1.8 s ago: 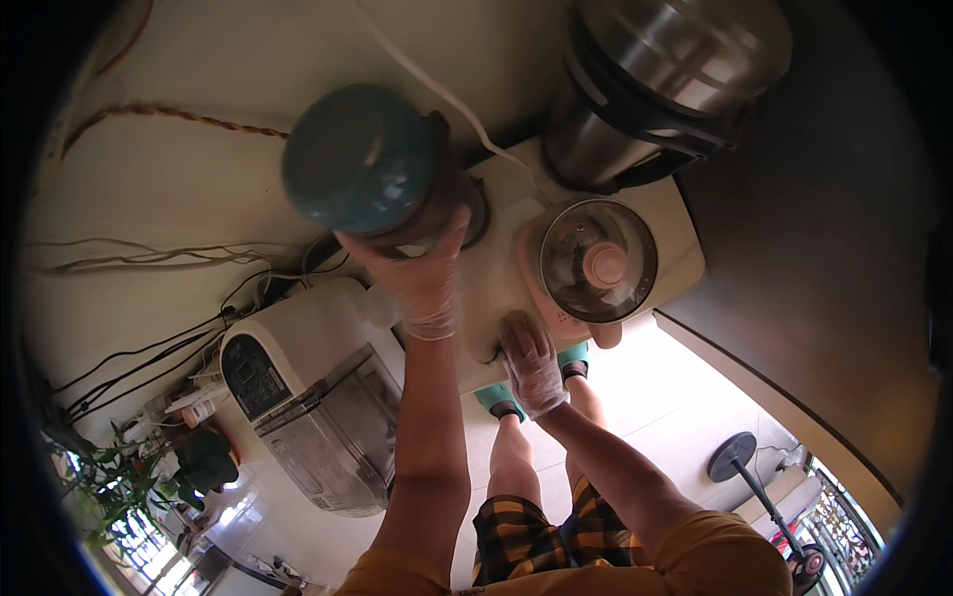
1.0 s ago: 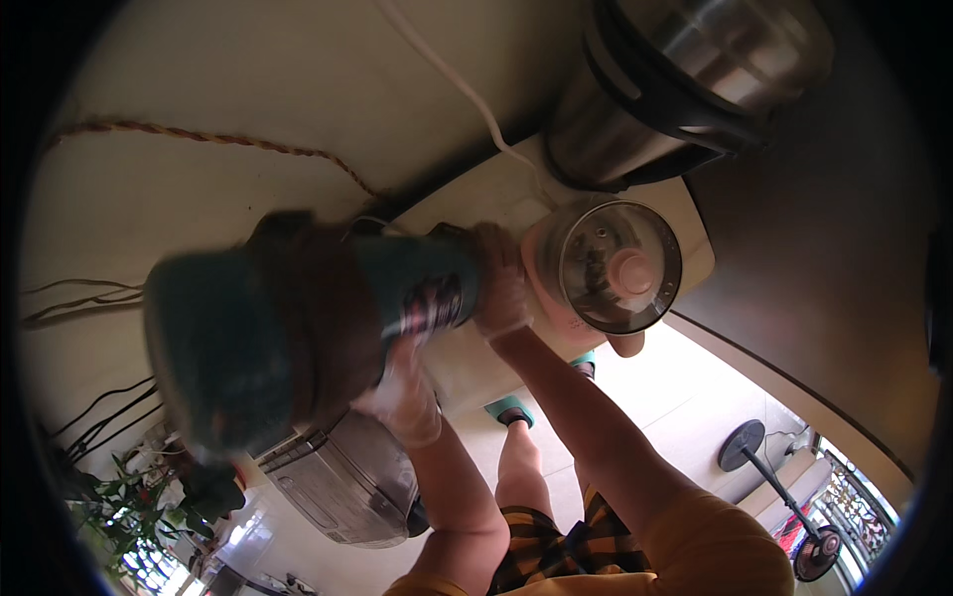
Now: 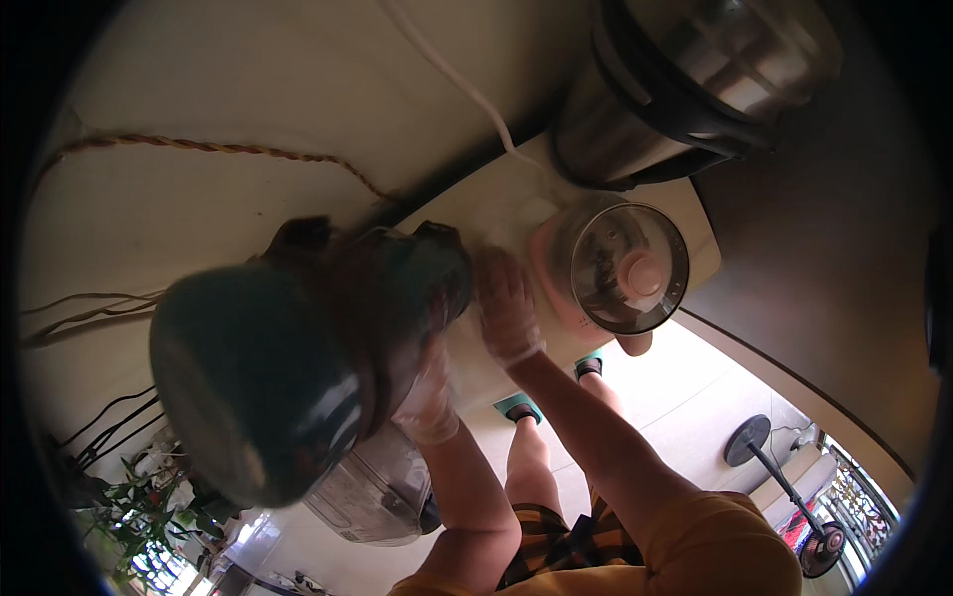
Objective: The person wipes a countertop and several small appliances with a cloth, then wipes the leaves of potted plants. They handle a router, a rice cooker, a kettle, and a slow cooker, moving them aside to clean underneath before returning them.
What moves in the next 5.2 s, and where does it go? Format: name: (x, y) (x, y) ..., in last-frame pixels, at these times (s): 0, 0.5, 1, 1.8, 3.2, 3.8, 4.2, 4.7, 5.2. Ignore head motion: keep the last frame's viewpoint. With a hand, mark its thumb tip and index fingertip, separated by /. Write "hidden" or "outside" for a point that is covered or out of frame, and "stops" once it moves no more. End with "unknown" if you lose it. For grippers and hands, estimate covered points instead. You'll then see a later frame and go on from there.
teal thermos with brown band: (310, 350) (429, 212) (433, 230) stops
beige cleaning cloth: (494, 268) (524, 323) (523, 371) (642, 316) (595, 232) (671, 200) (673, 212) (656, 289) (644, 296)
pink and glass electric kettle: (616, 273) (616, 273) (616, 273) (602, 277) (520, 347) (557, 313) (569, 282) stops
left hand: (447, 324)/(378, 304) (528, 241)/(447, 204) (507, 306)/(444, 287) (540, 300)/(537, 291) (495, 336)/(489, 328) (522, 309)/(513, 301) (527, 313)/(520, 307) (540, 332)/(542, 326) (539, 333)/(541, 325)
right hand: (491, 297)/(485, 261) (523, 352)/(511, 322) (513, 389)/(496, 368) (630, 272)/(616, 268) (604, 248)/(600, 219) (670, 220)/(668, 189) (667, 235)/(664, 213) (652, 307)/(649, 291) (642, 305)/(635, 291)

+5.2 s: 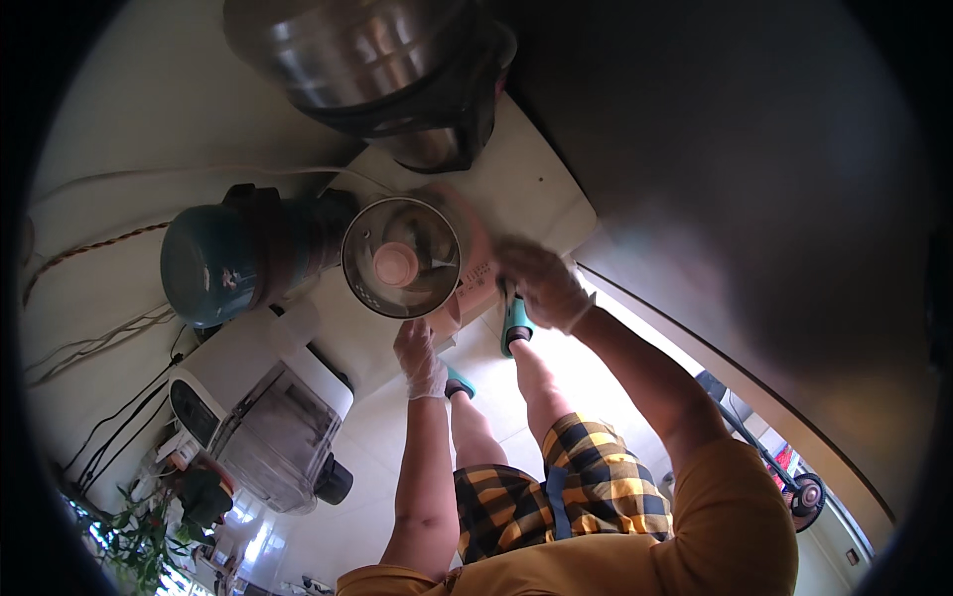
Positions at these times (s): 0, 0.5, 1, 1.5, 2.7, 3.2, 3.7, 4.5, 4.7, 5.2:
beige cleaning cloth: (514, 261) (527, 298) (528, 265) (525, 233) (565, 192) (477, 310) (357, 355) (547, 250) (461, 380) (354, 413)
pink and glass electric kettle: (412, 261) (413, 261) (415, 258) (421, 241) stops
left hand: (419, 309)/(425, 301) (421, 312)/(428, 316) (430, 306)/(436, 305) (448, 301)/(443, 274) (422, 350)/(411, 327) (408, 369)/(400, 350) (377, 419)/(371, 403) (423, 382)/(419, 367) (427, 396)/(430, 372) (339, 409)/(332, 404)
right hand: (514, 270)/(501, 257) (529, 296)/(515, 279) (537, 264)/(520, 246) (522, 249)/(511, 218) (561, 221)/(560, 190) (468, 338)/(457, 320) (363, 372)/(352, 351) (533, 276)/(525, 255) (460, 374)/(445, 357) (473, 395)/(466, 380)

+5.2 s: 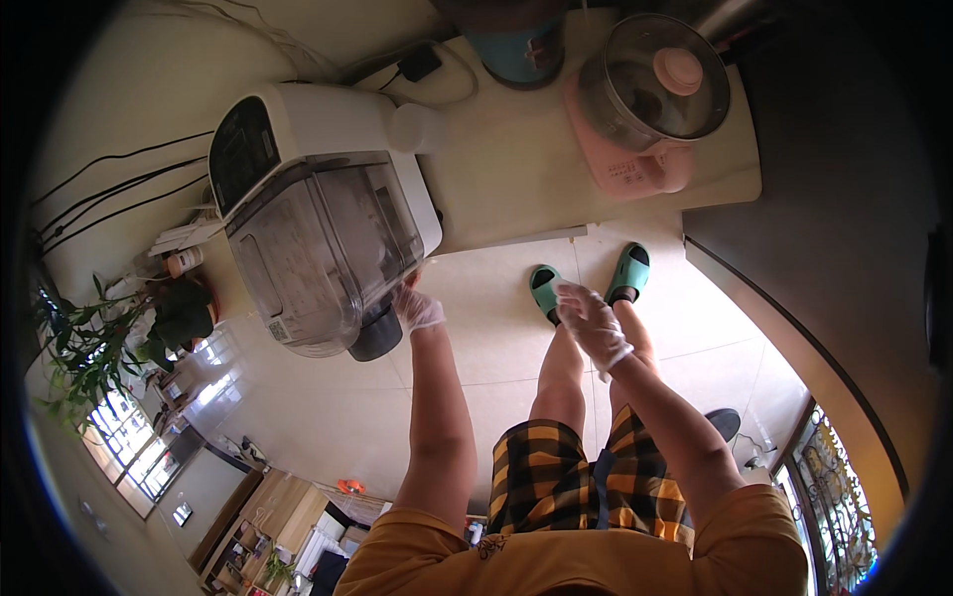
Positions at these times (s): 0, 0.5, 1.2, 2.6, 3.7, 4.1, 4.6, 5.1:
beige cleaning cloth: (408, 279) (479, 243) (591, 211) (700, 250) (640, 318) (506, 376) (316, 329) (239, 251)
left hand: (395, 267)/(387, 260) (490, 236)/(483, 232) (611, 230)/(619, 197) (668, 223)/(707, 229) (608, 317)/(609, 294) (493, 380)/(497, 359) (371, 432)/(379, 418) (278, 376)/(288, 362)
right hand: (565, 308)/(563, 290) (609, 322)/(603, 310) (664, 327)/(652, 315) (702, 252)/(718, 218) (636, 312)/(633, 298) (489, 389)/(484, 367) (317, 327)/(318, 302) (254, 260)/(242, 246)

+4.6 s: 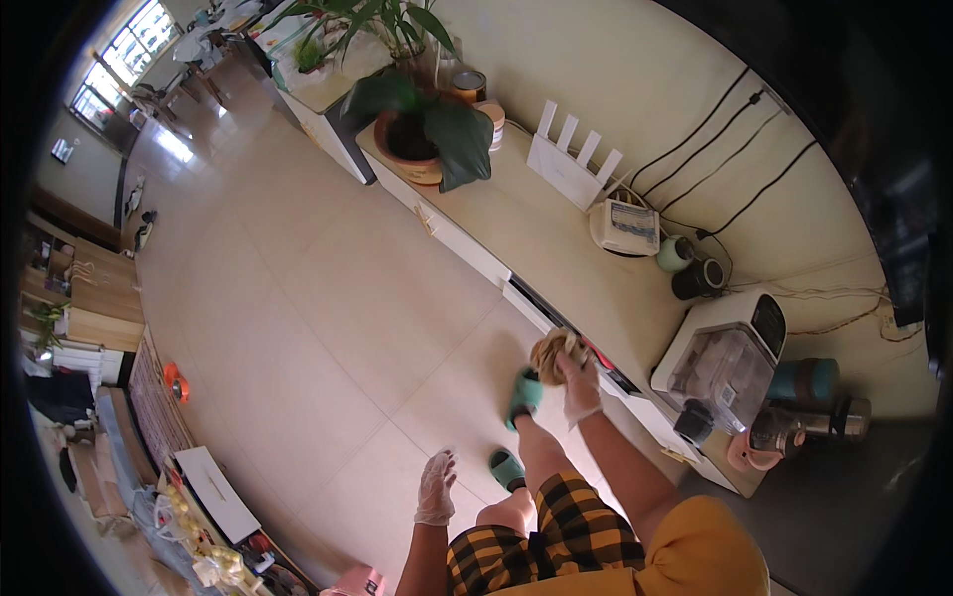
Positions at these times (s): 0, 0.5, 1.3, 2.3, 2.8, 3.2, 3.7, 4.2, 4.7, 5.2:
beige cleaning cloth: (555, 355) (506, 195) (388, 225) (377, 141) (408, 138) (389, 123) (389, 123) (411, 128) (440, 100) (439, 132)
reddish glass vase with lucky bamboo: hidden (407, 85) (407, 85) (407, 85) (407, 85) (406, 84) (411, 97) (418, 66) (428, 58) (419, 63)
left hand: (441, 457)/(448, 450) (429, 315)/(443, 317) (353, 286)/(370, 285) (284, 195)/(300, 199) (282, 188)/(298, 197) (276, 186)/(290, 196) (301, 173)/(314, 181) (416, 141)/(418, 123) (442, 111)/(441, 103) (437, 144)/(443, 135)
right hand: (558, 355)/(569, 340) (495, 213)/(506, 193) (396, 234)/(395, 219) (376, 157)/(382, 133) (413, 142)/(429, 128) (411, 59)/(433, 59) (413, 71)/(433, 68) (418, 41)/(443, 30) (425, 38)/(455, 15) (408, 47)/(434, 27)

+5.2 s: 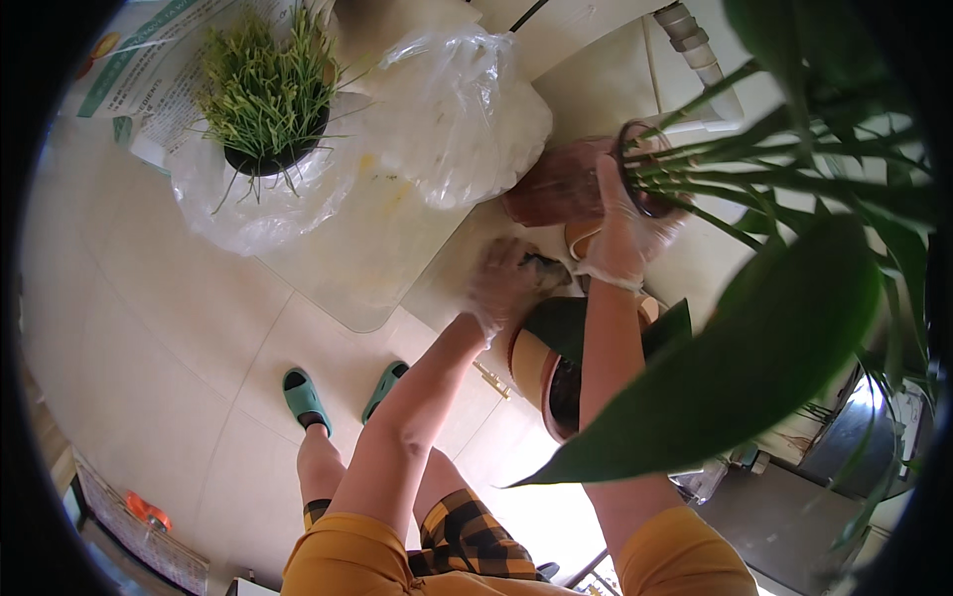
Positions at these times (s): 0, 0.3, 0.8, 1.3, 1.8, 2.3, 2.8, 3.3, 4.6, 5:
beige cleaning cloth: (536, 270) (475, 295) (527, 272) (450, 326) (425, 455) (574, 454) (621, 378) (614, 402) (609, 385) (632, 443)
reddish glass vase with lucky bamboo: (584, 180) (551, 189) stops
white router with four antennas: (681, 373) (681, 373) (681, 373) (681, 373) (681, 373) (681, 373) (681, 373) (660, 363) (673, 362) (651, 350)
left hand: (528, 285)/(535, 267) (461, 313)/(470, 292) (535, 285)/(540, 267) (439, 336)/(441, 323) (405, 481)/(420, 463) (467, 512)/(461, 496) (644, 435)/(631, 409) (647, 340)/(645, 319) (660, 331)/(660, 313) (628, 320)/(627, 302)
right hand: (600, 161)/(671, 157) (581, 168)/(617, 155) (573, 265)/(626, 239) (438, 426)/(446, 395) (416, 477)/(416, 448) (574, 462)/(565, 447) (612, 392)/(622, 375) (602, 418)/(615, 399) (596, 403)/(616, 386) (614, 448)/(633, 443)

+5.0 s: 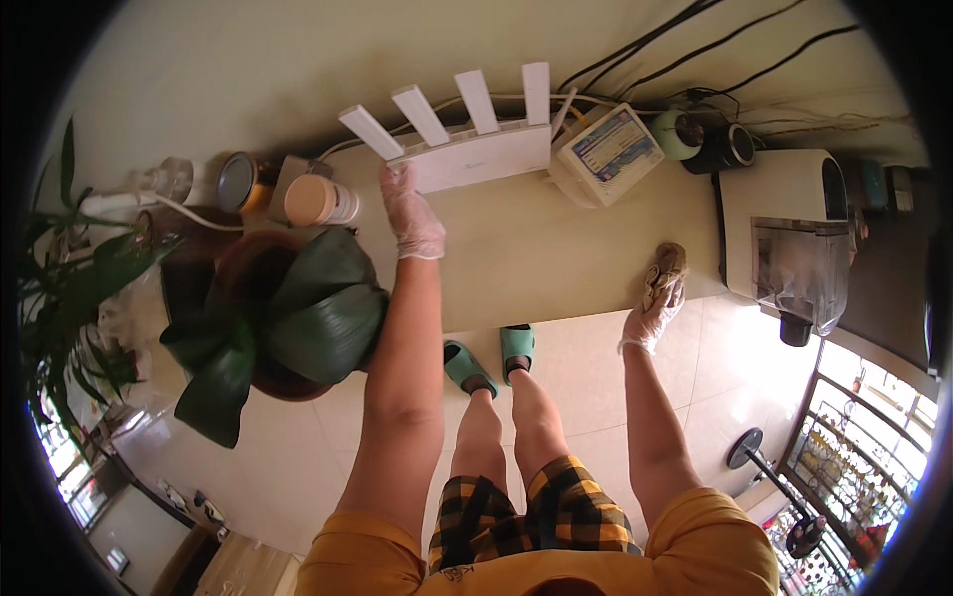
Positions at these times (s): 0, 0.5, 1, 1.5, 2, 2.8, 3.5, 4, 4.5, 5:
beige cleaning cloth: (664, 273) (513, 339) (575, 323) (577, 323) (417, 436) (254, 347) (268, 307) (212, 363) (208, 367) (169, 464)
left hand: (408, 165)/(393, 150) (422, 162)/(407, 145) (442, 175)/(413, 162) (457, 433)/(461, 404) (254, 495)/(242, 464) (216, 393)/(236, 362) (193, 395)/(235, 369) (162, 403)/(203, 386) (162, 389)/(209, 378) (142, 416)/(157, 412)
right hand: (647, 292)/(668, 271) (525, 362)/(527, 330) (587, 342)/(584, 322) (622, 307)/(584, 293) (439, 421)/(399, 386) (243, 379)/(261, 334) (267, 333)/(286, 303) (228, 386)/(222, 358) (220, 379)/(212, 354) (198, 477)/(167, 460)

